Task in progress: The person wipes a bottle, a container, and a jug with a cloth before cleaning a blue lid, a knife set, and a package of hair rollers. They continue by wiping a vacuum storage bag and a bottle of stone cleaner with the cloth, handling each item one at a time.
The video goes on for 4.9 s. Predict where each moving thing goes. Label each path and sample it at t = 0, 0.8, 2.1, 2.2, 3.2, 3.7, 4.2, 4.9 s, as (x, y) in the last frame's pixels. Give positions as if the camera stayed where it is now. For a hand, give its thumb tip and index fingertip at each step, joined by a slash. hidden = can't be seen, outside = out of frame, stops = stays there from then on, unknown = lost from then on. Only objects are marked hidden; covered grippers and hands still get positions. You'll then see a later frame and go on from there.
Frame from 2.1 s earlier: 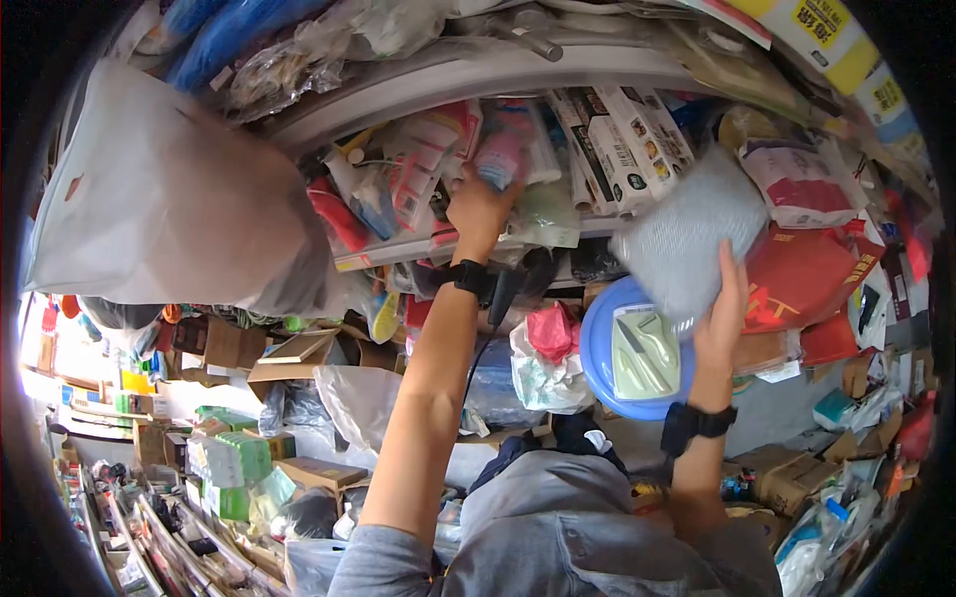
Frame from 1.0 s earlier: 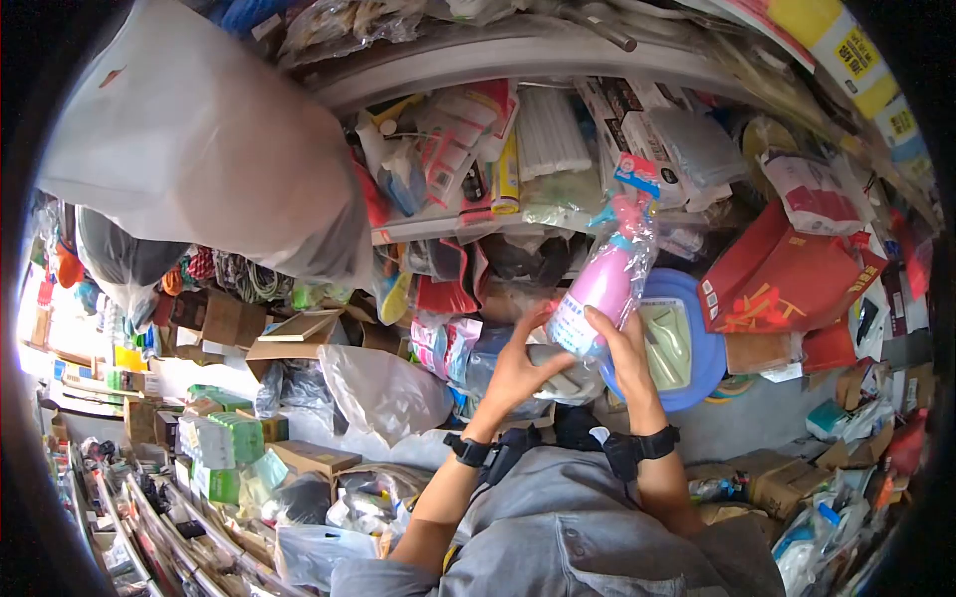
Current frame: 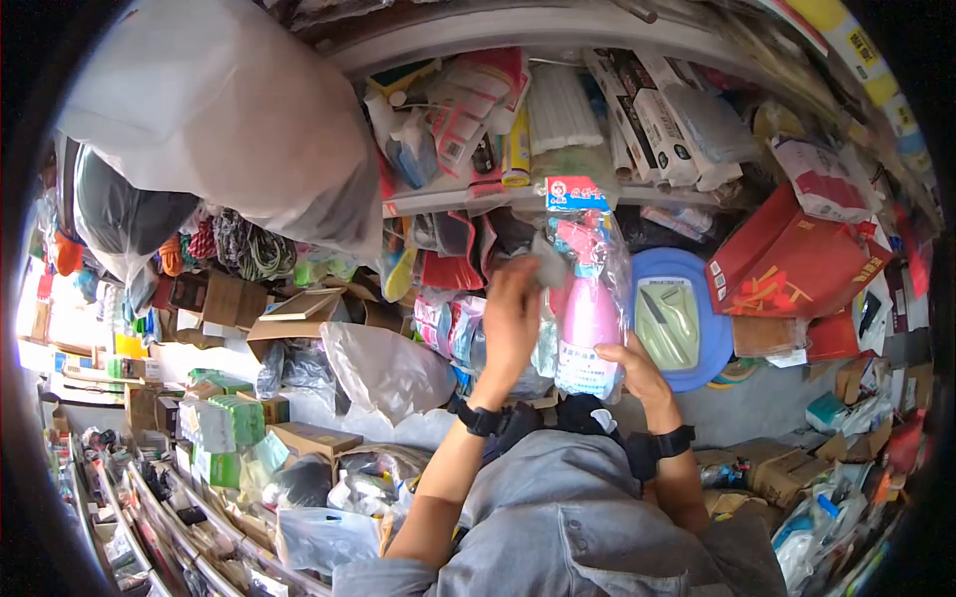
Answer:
pink spray bottle in plastic wrap: (587, 296) (594, 297) (633, 286) (633, 286) (629, 293) (638, 287) (632, 285) (633, 280)
gray wiping cloth: (547, 269) (540, 315) (484, 184) (491, 198) (366, 375) (385, 388) (399, 366) (476, 231)
flat pink and clear printed package: (475, 104) (475, 104) (488, 106) (494, 110) (418, 271) (386, 354) (392, 337) (406, 311)
left hand: (533, 290)/(533, 261) (521, 319)/(523, 307) (471, 160)/(468, 150) (475, 171)/(469, 160) (353, 353)/(352, 347) (370, 376)/(367, 372) (386, 351)/(378, 350) (471, 201)/(462, 196)
right hand: (600, 350)/(589, 321) (606, 347)/(594, 326) (629, 335)/(637, 305) (628, 335)/(636, 304) (618, 346)/(626, 317) (623, 333)/(635, 304) (618, 336)/(630, 304) (624, 332)/(636, 295)

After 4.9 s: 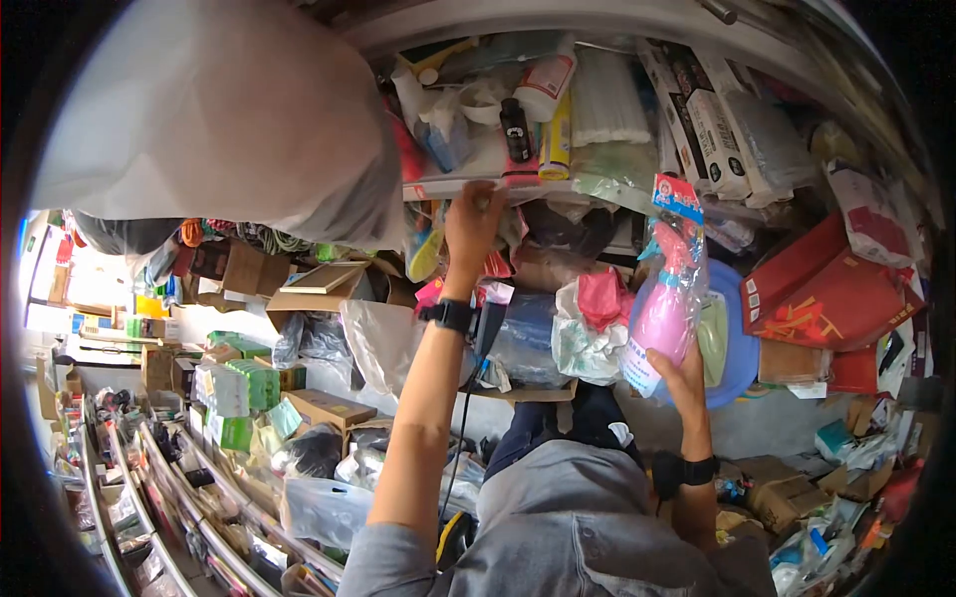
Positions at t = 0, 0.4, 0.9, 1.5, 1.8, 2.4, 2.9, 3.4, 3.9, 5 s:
pink spray bottle in plastic wrap: (668, 296) (678, 308) (676, 300) (682, 279) (639, 159) (607, 87) (596, 102) (585, 118) stops
gray wiping cloth: (506, 227) (526, 178) (483, 194) (496, 196) (501, 231) (499, 355) (480, 371) (480, 371) (545, 316) (517, 387)
small black bottle: (515, 131) (517, 124) (453, 156) (482, 141) stops
light blue vacuum storage bag pack: (515, 52) (515, 52) (515, 52) (515, 52) (515, 52) (515, 52) (515, 52) (489, 56) (558, 172) (553, 310)
left hand: (503, 194)/(494, 188) (529, 145)/(505, 136) (473, 167)/(446, 159) (496, 157)/(467, 146) (493, 200)/(468, 183) (481, 330)/(463, 314) (457, 349)/(443, 339) (460, 348)/(451, 339) (528, 277)/(540, 255) (512, 356)/(522, 344)
right hand: (653, 355)/(670, 314) (663, 364)/(682, 327) (660, 356)/(681, 318) (666, 340)/(683, 303) (639, 207)/(645, 178) (571, 91)/(589, 60) (541, 63)/(538, 59) (555, 36)/(552, 31) (659, 238)/(662, 198) (641, 379)/(649, 355)

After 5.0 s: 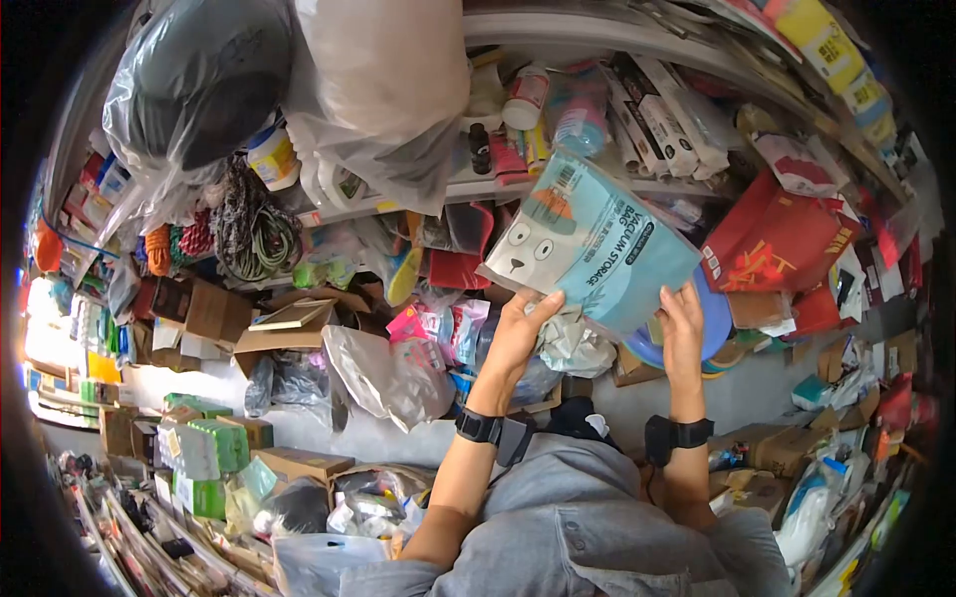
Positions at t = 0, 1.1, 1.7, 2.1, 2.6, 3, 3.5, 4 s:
gray wiping cloth: (565, 328) (577, 349) (627, 309) (638, 289) (628, 283) (626, 280) (621, 274) (634, 287)
light blue vacuum storage bag pack: (592, 243) (645, 234) (625, 180) (629, 155) (636, 164) (634, 165) (605, 160) (647, 186)
left hand: (558, 297)/(559, 291) (582, 311)/(588, 296) (618, 268)/(616, 273) (627, 247)/(623, 246) (612, 242)/(617, 246) (611, 243)/(617, 251) (608, 243)/(603, 223) (617, 274)/(643, 244)
right hand: (667, 291)/(665, 273) (724, 191)/(713, 168) (737, 133)/(748, 102) (678, 209)/(679, 186) (684, 210)/(685, 190) (677, 212)/(680, 192) (662, 226)/(668, 186) (672, 229)/(662, 218)

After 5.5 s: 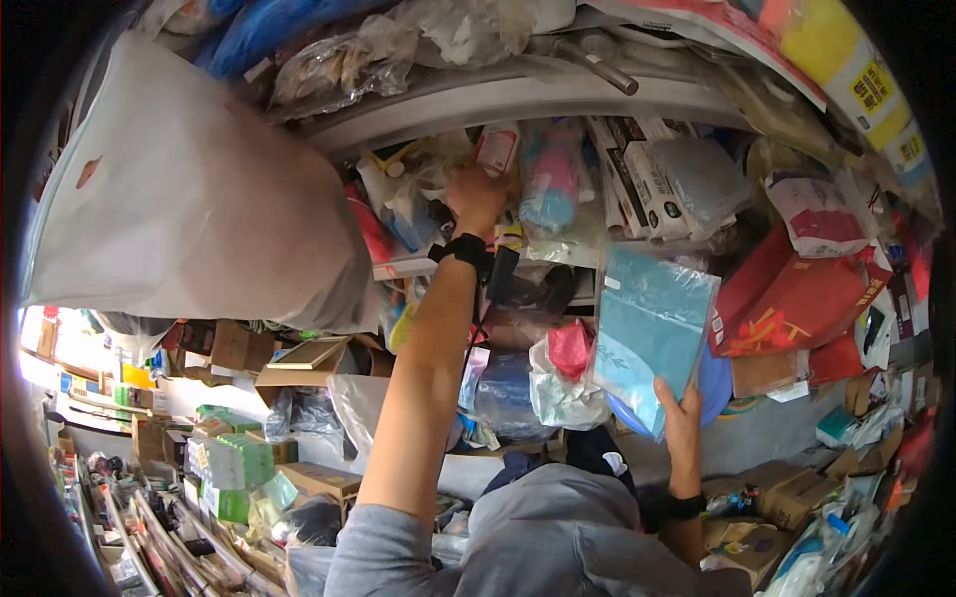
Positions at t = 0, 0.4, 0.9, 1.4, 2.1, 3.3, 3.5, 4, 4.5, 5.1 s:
gray wiping cloth: hidden hidden (447, 354) (482, 403) (498, 407) (491, 333) (522, 334) (554, 371) (541, 331) (537, 356)
light blue vacuum storage bag pack: (651, 337) (650, 336) (582, 230) (525, 175) stops
white stone cleaner bottle: (496, 151) (493, 154) (446, 273) (452, 330) (545, 352) (549, 391) (551, 389) (567, 387) (539, 426) (566, 371)
left hand: (505, 180)/(475, 170) (500, 175)/(467, 178) (429, 308)/(453, 305) (474, 379)/(454, 353) (473, 383)/(474, 361) (472, 353)/(476, 322) (515, 371)/(508, 333) (545, 415)/(560, 383) (520, 335)/(523, 319) (540, 396)/(531, 364)
right hand: (659, 382)/(659, 374) (658, 382)/(658, 371) (604, 267)/(600, 255) (483, 343)/(490, 298) (576, 349)/(546, 332) (602, 357)/(527, 374) (605, 357)/(535, 377) (614, 363)/(572, 351) (590, 409)/(533, 419) (600, 370)/(568, 359)

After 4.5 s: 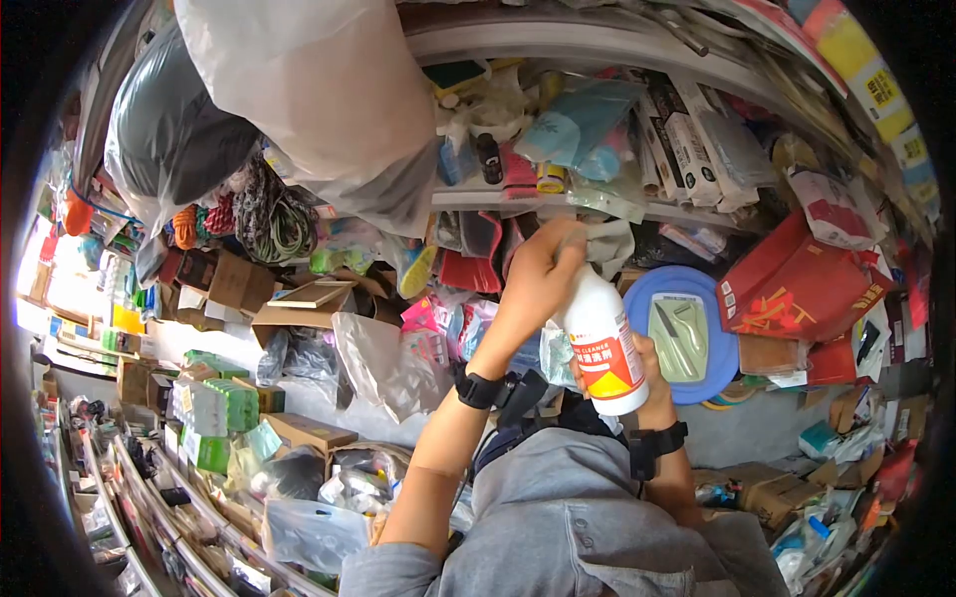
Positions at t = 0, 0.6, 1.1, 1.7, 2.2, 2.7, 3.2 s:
gray wiping cloth: (603, 245) (593, 272) (596, 263) (624, 238) (555, 312) (600, 326) (578, 292)
white stone cleaner bottle: (600, 333) (622, 287) (626, 289) (573, 293) (541, 270) (528, 266) (575, 252)
left hand: (585, 244)/(585, 234) (593, 312)/(585, 281) (600, 307)/(598, 272) (573, 301)/(569, 292) (533, 288)/(548, 287) (526, 264)/(529, 266) (574, 288)/(549, 239)
right hand: (640, 330)/(578, 342) (648, 296)/(613, 287) (667, 291)/(624, 278) (597, 288)/(609, 253) (563, 357)/(569, 332) (603, 333)/(614, 339) (562, 277)/(580, 235)

